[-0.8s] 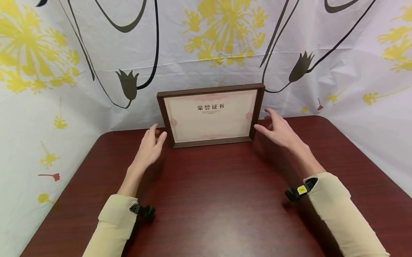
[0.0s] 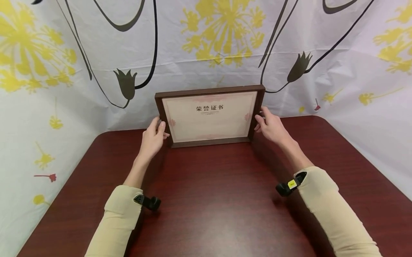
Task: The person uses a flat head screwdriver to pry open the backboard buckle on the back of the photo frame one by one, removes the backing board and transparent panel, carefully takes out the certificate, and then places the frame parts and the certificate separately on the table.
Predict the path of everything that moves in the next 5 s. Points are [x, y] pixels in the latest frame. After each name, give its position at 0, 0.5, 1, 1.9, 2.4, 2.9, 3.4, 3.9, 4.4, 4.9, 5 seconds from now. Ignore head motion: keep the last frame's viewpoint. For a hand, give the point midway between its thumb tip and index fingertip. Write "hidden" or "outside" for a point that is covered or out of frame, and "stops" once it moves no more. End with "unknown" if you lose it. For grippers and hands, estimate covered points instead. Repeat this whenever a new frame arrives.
brown wooden photo frame: [210, 117] [211, 122] [212, 128] [214, 137] [217, 144] [217, 149] [218, 154] [219, 159] [220, 162] stops
left hand: [165, 118] [165, 125] [165, 134] [165, 150] [168, 151] [165, 156] [171, 155] [173, 162] [174, 166] [175, 169] [176, 170]
right hand: [260, 112] [262, 121] [266, 130] [273, 140] [272, 139] [271, 140] [271, 147] [267, 153] [266, 158] stops

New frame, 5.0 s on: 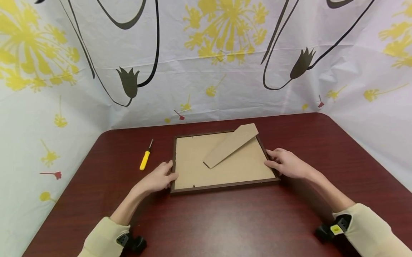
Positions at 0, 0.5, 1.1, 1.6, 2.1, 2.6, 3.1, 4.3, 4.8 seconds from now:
brown wooden photo frame: [222, 161] [222, 160] [222, 161] [219, 163] [219, 163] [219, 164] [217, 166] [219, 169] [219, 169]
left hand: [179, 168] [178, 154] [178, 157] [177, 166] [172, 151] [173, 153] [173, 171] [184, 158] [187, 167]
right hand: [269, 156] [272, 164] [272, 162] [271, 155] [274, 159] [274, 159] [270, 148] [263, 165] [260, 158]

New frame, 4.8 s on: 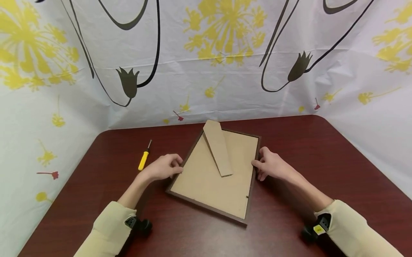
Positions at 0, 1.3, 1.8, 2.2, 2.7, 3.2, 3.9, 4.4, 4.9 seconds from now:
yellow-handled screwdriver: [145, 155] [145, 155] [146, 155] [146, 155] [145, 156] [146, 158] [154, 145] [166, 145] [180, 154]
left hand: [186, 167] [189, 166] [166, 152] [149, 151] [146, 160] [147, 163] [154, 148] [168, 150] [182, 157]
right hand: [258, 158] [249, 149] stops

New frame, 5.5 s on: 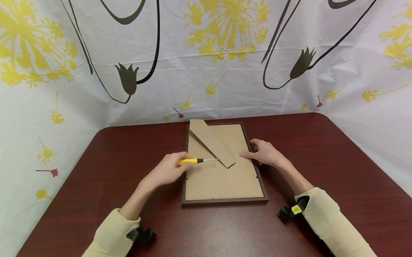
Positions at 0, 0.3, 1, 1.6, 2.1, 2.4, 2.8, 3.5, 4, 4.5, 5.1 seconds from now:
yellow-handled screwdriver: [196, 161] [206, 166] [228, 174] [236, 175] [237, 174] [240, 172] [247, 168] [253, 162] [263, 158] [257, 160] [239, 171]
left hand: [197, 164] [208, 170] [230, 176] [238, 177] [239, 176] [241, 172] [250, 168] [260, 164] [270, 163] [265, 165] [239, 172]

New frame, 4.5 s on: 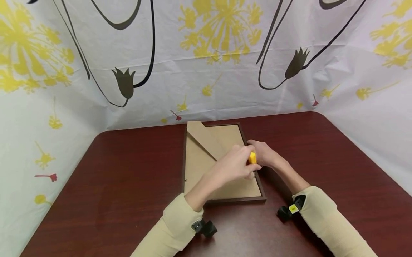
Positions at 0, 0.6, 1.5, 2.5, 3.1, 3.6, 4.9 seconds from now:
brown wooden photo frame: [220, 161] [220, 161] [220, 161] [220, 163] [217, 166] [217, 166] [214, 171]
yellow-handled screwdriver: [253, 160] [235, 171] [196, 160] [197, 165] [204, 181] [196, 165] [200, 171]
left hand: [261, 165] [236, 171] [197, 164] [196, 168] [202, 184] [196, 168] [198, 176]
right hand: [250, 149] [247, 148] [247, 149] [251, 153] [246, 149] [254, 158] [262, 149]

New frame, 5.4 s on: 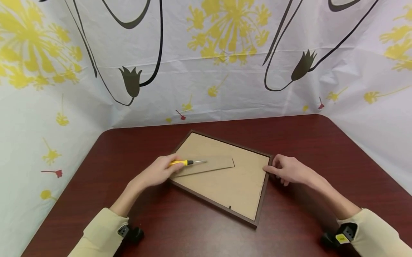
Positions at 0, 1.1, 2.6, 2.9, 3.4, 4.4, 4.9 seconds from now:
yellow-handled screwdriver: [187, 163] [189, 180] [212, 162] [218, 163] [228, 166] [236, 167] [236, 167]
left hand: [187, 166] [186, 184] [213, 162] [222, 163] [232, 163] [240, 163] [240, 163]
right hand: [272, 169] [255, 147] [253, 153] stops

